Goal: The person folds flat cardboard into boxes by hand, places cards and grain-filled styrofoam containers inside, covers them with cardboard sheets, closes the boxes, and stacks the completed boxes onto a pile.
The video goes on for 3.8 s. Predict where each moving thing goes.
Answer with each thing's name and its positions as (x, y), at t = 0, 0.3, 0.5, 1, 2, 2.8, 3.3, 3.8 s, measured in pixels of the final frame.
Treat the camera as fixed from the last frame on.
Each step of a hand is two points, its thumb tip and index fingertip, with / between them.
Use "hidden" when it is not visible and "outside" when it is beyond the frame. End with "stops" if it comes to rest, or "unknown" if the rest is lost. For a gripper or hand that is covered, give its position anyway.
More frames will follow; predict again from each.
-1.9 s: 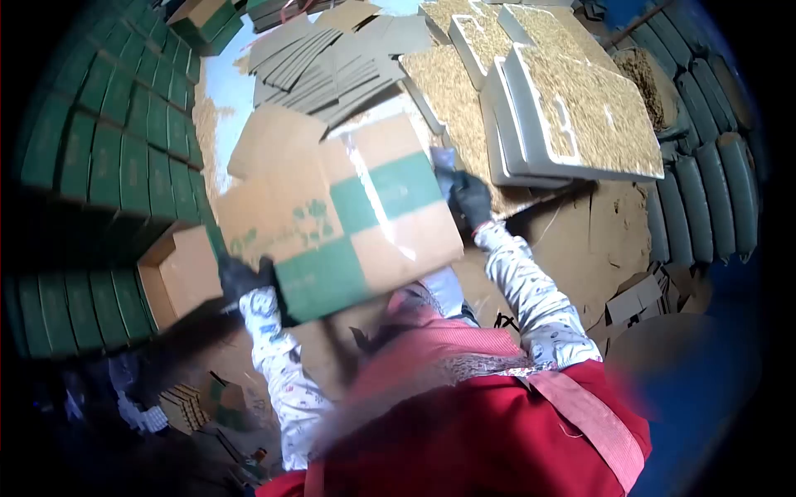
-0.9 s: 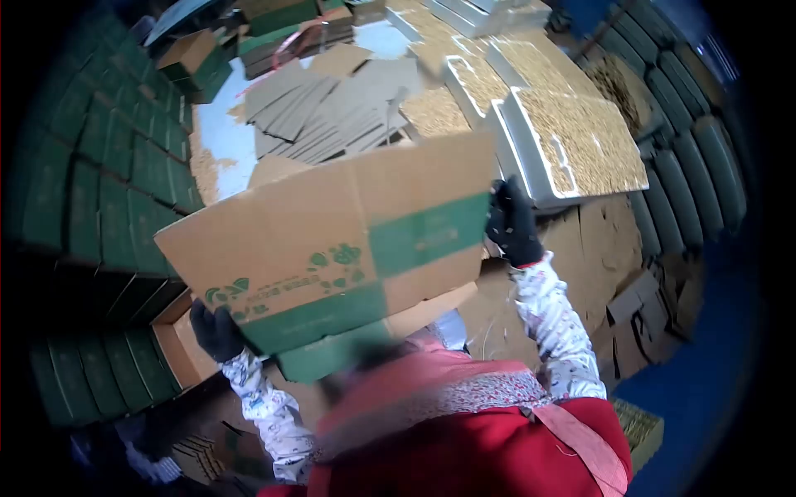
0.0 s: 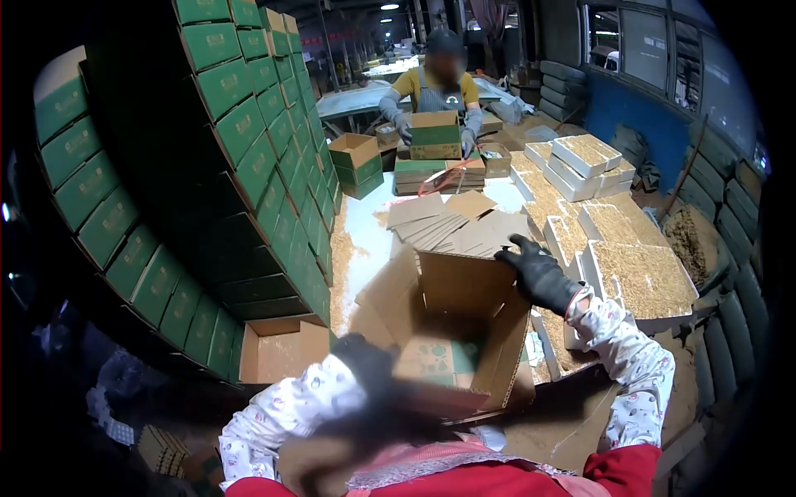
green and brown cardboard box: (445, 333) (418, 338) (426, 355) (412, 338) (451, 345) (462, 336) stops
grain-filled styrofoam tray: (639, 280) (639, 280) (639, 280) (639, 280) (602, 279) (468, 322) (458, 348) (463, 347)
plain cardboard sheet: (399, 286) (399, 286) (399, 286) (399, 286) (399, 286) (399, 286) (410, 287) (401, 313)
left hand: (412, 381)/(397, 342) (430, 362)/(430, 321) (380, 313)/(372, 275) (384, 373)/(399, 368) (393, 316)/(393, 296) (388, 288)/(408, 285) (401, 274)/(400, 263) (416, 294)/(424, 269)
right hand: (522, 273)/(502, 249) (439, 305)/(443, 297) (417, 304)/(414, 282) (445, 354)/(438, 341) (605, 324)/(619, 309) (519, 334)/(523, 298) (489, 364)/(493, 357) (546, 326)/(548, 323)

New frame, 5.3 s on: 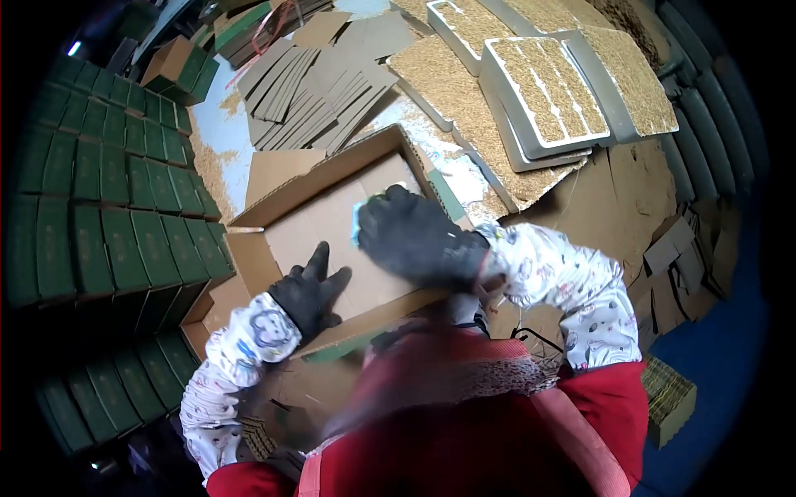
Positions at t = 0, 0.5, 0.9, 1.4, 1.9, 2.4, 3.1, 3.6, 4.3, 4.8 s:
green and brown cardboard box: (342, 248) (340, 253) (278, 272) (215, 333) (200, 343) stops
plain cardboard sheet: (336, 242) (202, 347) stops
blue-white card: (358, 224) (204, 338) stops
green and brown cardboard box: (449, 228) (449, 228) (449, 228) (449, 228) (346, 258) (307, 255) (301, 310) (302, 303) (331, 260) (328, 254)
left hand: (327, 324)/(338, 275) (342, 302)/(309, 251) (239, 365)/(229, 355) (235, 368)/(233, 364) (274, 334)/(262, 328) (239, 329)/(186, 327) (291, 368)/(235, 325) (282, 345)/(235, 318) (246, 296)/(241, 269) (248, 289)/(240, 260)
right hand: (405, 239)/(409, 224) (395, 247)/(384, 192) (343, 272)/(330, 261) (223, 325)/(230, 312) (377, 199)/(378, 172) (419, 255)/(378, 253) (293, 287)/(278, 273) (262, 238)/(251, 202) (483, 204)/(491, 178) (557, 168)/(568, 154)

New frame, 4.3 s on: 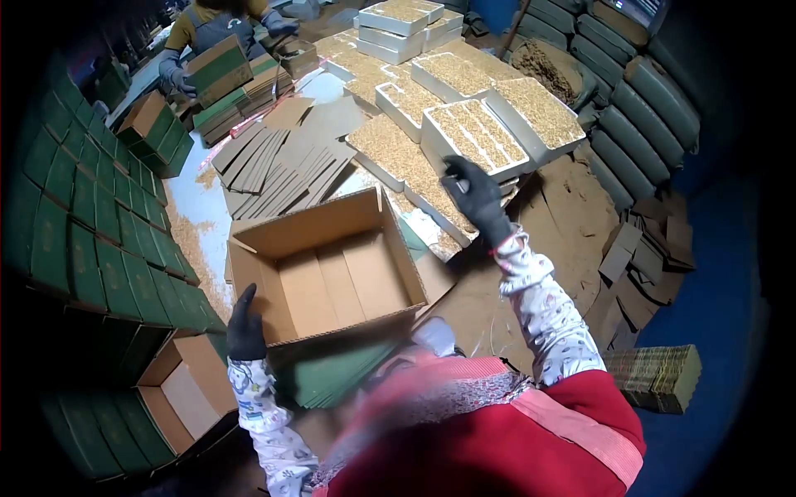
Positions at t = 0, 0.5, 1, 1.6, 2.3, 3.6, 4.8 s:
green and brown cardboard box: (330, 276) (326, 273) (327, 269) (341, 264) (341, 264) (341, 264) (337, 276)
grain-filled styrofoam tray: (475, 139) (478, 154) (369, 130) (329, 262) (344, 270) (344, 270) hidden
plain cardboard sheet: (249, 246) (249, 246) (249, 246) (249, 246) (271, 251) (220, 262) (168, 416)
left hand: (252, 315)/(249, 289) (255, 307)/(247, 283) (251, 302)/(243, 278) (263, 305)/(242, 275) (269, 245)/(264, 214) (203, 248)/(197, 246) (316, 328)/(275, 304)
right hand: (441, 208)/(443, 189) (492, 193)/(498, 181) (436, 186)/(435, 149) (392, 252)/(373, 218) (417, 178)/(415, 172) (416, 229)/(417, 228) (377, 236)/(379, 221)

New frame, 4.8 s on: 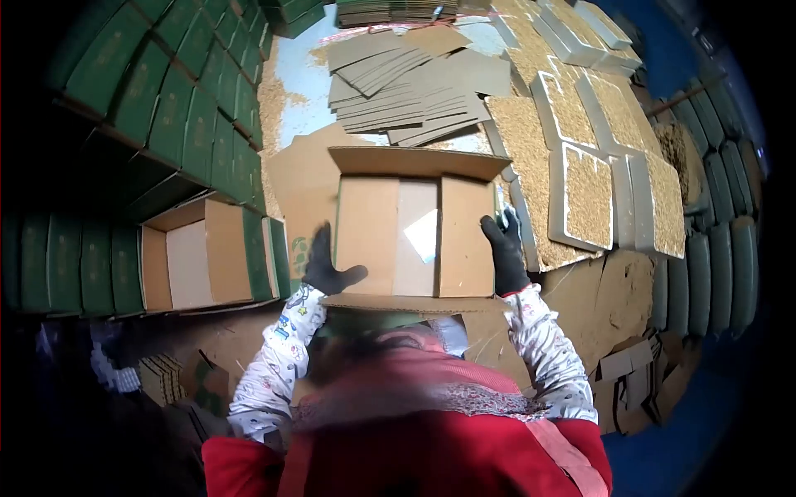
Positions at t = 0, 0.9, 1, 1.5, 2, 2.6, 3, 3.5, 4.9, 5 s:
green and brown cardboard box: (417, 234) (186, 248) (171, 261) (175, 254) stops
green and brown cardboard box: (305, 242) (305, 242) (305, 242) (379, 257) (368, 279) (363, 262) (373, 266) (407, 249) (416, 299) (416, 299)
grain-filled styrofoam tray: (582, 196) (582, 196) (582, 196) (582, 196) (582, 196) (582, 196) (582, 196) (582, 196) (426, 203) (428, 214)
left hand: (361, 269)/(335, 222) (175, 297)/(172, 291) (174, 306)/(169, 303) (303, 256)/(285, 250) (394, 275)/(378, 238) (374, 273)/(359, 204) (352, 254)/(333, 193) (352, 338)/(371, 312) (297, 170)/(340, 158) (334, 194)/(327, 164)
right hand: (482, 224)/(489, 208) (203, 234)/(230, 215) (218, 244)/(237, 222) (485, 207)/(494, 194) (397, 316)/(371, 242) (447, 237)/(447, 226) (433, 170)/(452, 134) (414, 315)/(385, 295) (515, 270)/(512, 194) (502, 272)/(499, 200)

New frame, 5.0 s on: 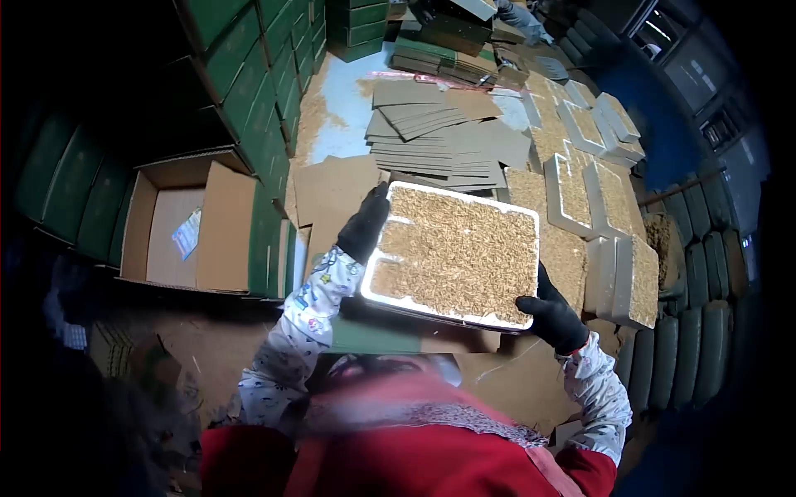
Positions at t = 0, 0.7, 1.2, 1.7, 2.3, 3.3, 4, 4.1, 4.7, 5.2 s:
green and brown cardboard box: (435, 324) (435, 324) (435, 324) (435, 324) (435, 324) (397, 235) (173, 204) stops
plain cardboard sheet: (333, 186) (353, 190) (335, 175) (461, 238) (453, 270) (148, 210) stops
blue-white card: hidden hidden hidden hidden (521, 305) (153, 213) stops
green and brown cardboard box: (379, 335) (379, 335) (379, 335) (379, 335) (379, 335) (379, 335) (379, 335) (379, 335) (413, 266) (383, 279)
left hand: (384, 217)/(387, 188) (338, 183)/(333, 169) (314, 156)/(307, 148) (452, 284)/(461, 279) (409, 315)/(424, 300) (197, 318)/(197, 305) (150, 279)/(137, 278) (204, 301)/(192, 299) (317, 264)/(302, 245) (446, 338)/(451, 299)
right hand: (522, 305)/(523, 252) (552, 273)/(553, 268) (491, 289)/(494, 284) (494, 292)/(496, 279) (567, 275)/(571, 270) (456, 260)/(440, 260) (222, 212)/(216, 183) (334, 242)/(332, 211) (514, 286)/(517, 276) (471, 304)/(438, 261)

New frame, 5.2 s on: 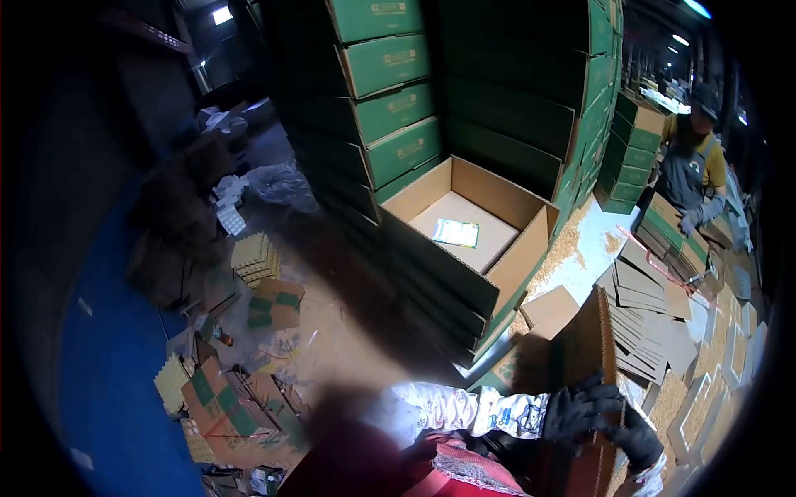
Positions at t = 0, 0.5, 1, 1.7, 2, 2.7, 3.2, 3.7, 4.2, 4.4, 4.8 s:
green and brown cardboard box: (582, 385) (564, 431) (563, 393) (568, 419) (586, 407) (587, 413) (588, 425) stops
grain-filled styrofoam tray: (639, 479) (639, 479) (639, 479) (639, 479) (637, 481) (693, 379) (619, 399) (584, 418) (583, 425) stops
plain cardboard sheet: (550, 311) (550, 311) (550, 311) (550, 311) (550, 311) (550, 311) (550, 311) (550, 311) (556, 329) (547, 329) (535, 320)
left hand: (583, 447)/(610, 419) (554, 424)/(586, 389) (554, 395)/(573, 352) (532, 353)/(558, 339) (555, 357)/(570, 334) (579, 328)/(584, 325) (598, 332)/(604, 344) (593, 312)/(592, 291) (567, 322)/(580, 307) (560, 326)/(573, 305) (553, 310)/(561, 296)
right hand: (614, 431)/(617, 393) (619, 413)/(620, 405) (612, 425)/(623, 416) (627, 491)/(638, 493) outside (666, 460)/(696, 435) (645, 445)/(661, 411) (607, 460)/(624, 440) (623, 477)/(630, 471) (603, 460)/(607, 459) (603, 456)/(603, 458)

